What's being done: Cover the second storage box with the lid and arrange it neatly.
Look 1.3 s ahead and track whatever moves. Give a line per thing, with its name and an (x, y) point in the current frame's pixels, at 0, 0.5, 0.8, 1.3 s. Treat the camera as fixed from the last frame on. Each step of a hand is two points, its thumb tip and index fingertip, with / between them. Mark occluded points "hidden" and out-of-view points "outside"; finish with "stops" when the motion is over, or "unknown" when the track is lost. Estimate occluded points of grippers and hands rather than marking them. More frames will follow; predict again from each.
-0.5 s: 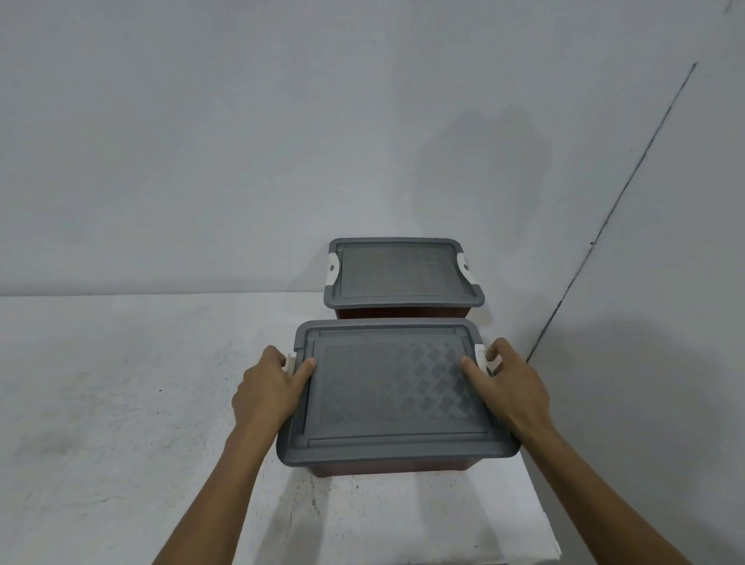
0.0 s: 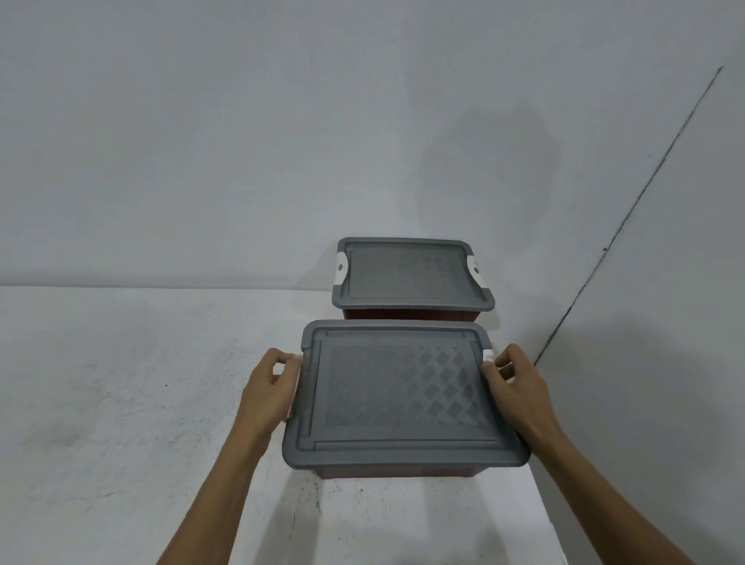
red storage box with gray lid: (403, 398) (405, 397) (421, 386) (422, 378)
left hand: (298, 350)/(298, 366) (313, 360)/(304, 356) (331, 348)/(321, 344) (335, 340)/(324, 335)
right hand: (486, 356)/(497, 372) (484, 358)/(498, 371) (495, 348)/(508, 362) (497, 337)/(511, 353)

